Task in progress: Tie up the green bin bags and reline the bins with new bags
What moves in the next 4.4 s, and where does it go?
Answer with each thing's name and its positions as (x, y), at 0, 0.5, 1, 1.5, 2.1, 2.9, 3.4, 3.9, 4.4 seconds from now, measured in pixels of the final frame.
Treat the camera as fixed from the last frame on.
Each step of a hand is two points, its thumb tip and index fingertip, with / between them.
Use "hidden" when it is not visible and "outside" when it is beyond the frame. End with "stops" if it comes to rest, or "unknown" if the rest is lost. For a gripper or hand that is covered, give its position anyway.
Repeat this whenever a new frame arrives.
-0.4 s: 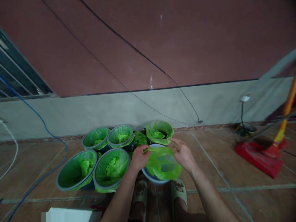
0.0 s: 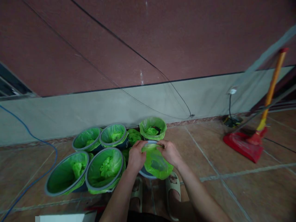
green plastic bin bag: (156, 162) (152, 153) (150, 158) (155, 163) (159, 154) (158, 160) (160, 161) (157, 153) (160, 146)
left hand: (142, 153)/(149, 143) (150, 144)/(150, 142) (135, 137)/(138, 134) (144, 140)/(146, 141) (137, 140)/(138, 141) (141, 141)/(144, 139) (147, 144)/(149, 144) (132, 145)/(132, 147) (130, 141)/(130, 139)
right hand: (159, 148)/(155, 148) (160, 133)/(158, 133) (158, 145)/(156, 140) (155, 136)/(151, 136) (168, 137)/(168, 136) (154, 142)/(151, 138) (155, 136)/(151, 135) (174, 127)/(172, 126) (190, 124)/(191, 122)

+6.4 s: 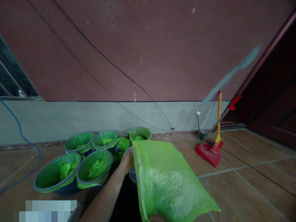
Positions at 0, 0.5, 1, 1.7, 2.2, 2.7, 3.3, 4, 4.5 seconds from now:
green plastic bin bag: (169, 182) (167, 185) (164, 181) (159, 197) (155, 198) (153, 201) (171, 190) (170, 167) (166, 166)
left hand: (130, 151)/(135, 153) (143, 170)/(147, 167) (143, 181)/(142, 174) (140, 182)/(137, 171) (140, 180)/(137, 171) (139, 179)/(137, 170) (133, 163)/(129, 152) (125, 161)/(129, 159) (113, 150)/(115, 150)

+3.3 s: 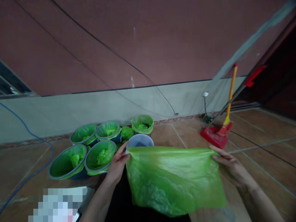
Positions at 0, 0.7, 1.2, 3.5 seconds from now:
green plastic bin bag: (173, 179) (173, 157) (167, 158) (141, 148)
left hand: (132, 155)/(128, 143) (123, 152)/(128, 150) (109, 143)/(112, 143) (126, 139)/(127, 140)
right hand: (211, 157)/(208, 147) (226, 150)/(223, 145) (213, 137)/(211, 138) (153, 146)/(151, 146)

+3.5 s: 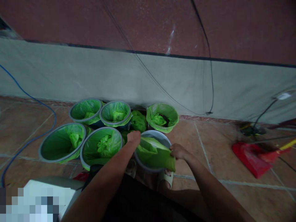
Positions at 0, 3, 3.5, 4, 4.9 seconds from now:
right hand: (172, 156)/(170, 156) (176, 138)/(174, 143) (167, 151)/(169, 152) (177, 147)/(177, 144) (164, 131)/(163, 135)

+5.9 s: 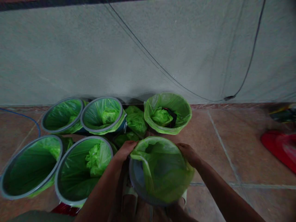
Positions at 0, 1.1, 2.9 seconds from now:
left hand: (140, 143)/(139, 148) (135, 183)/(136, 184) unknown
right hand: (175, 146)/(172, 149) (188, 184)/(183, 185) (197, 179)/(190, 176)

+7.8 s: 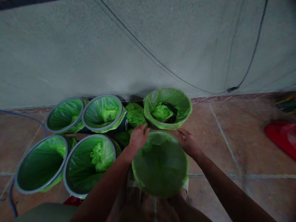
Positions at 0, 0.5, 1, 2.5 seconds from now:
green plastic bin bag: (160, 163) (160, 165) (162, 164) (159, 172)
pale blue-grey plastic bin: (160, 164) (160, 166) (162, 165) (159, 172)
left hand: (148, 129)/(147, 125) (152, 137)/(155, 132) (154, 143)/(149, 129) (157, 136)/(155, 137)
right hand: (177, 132)/(175, 131) (173, 141)/(169, 133) (186, 159)/(187, 150) (182, 140)/(177, 138)

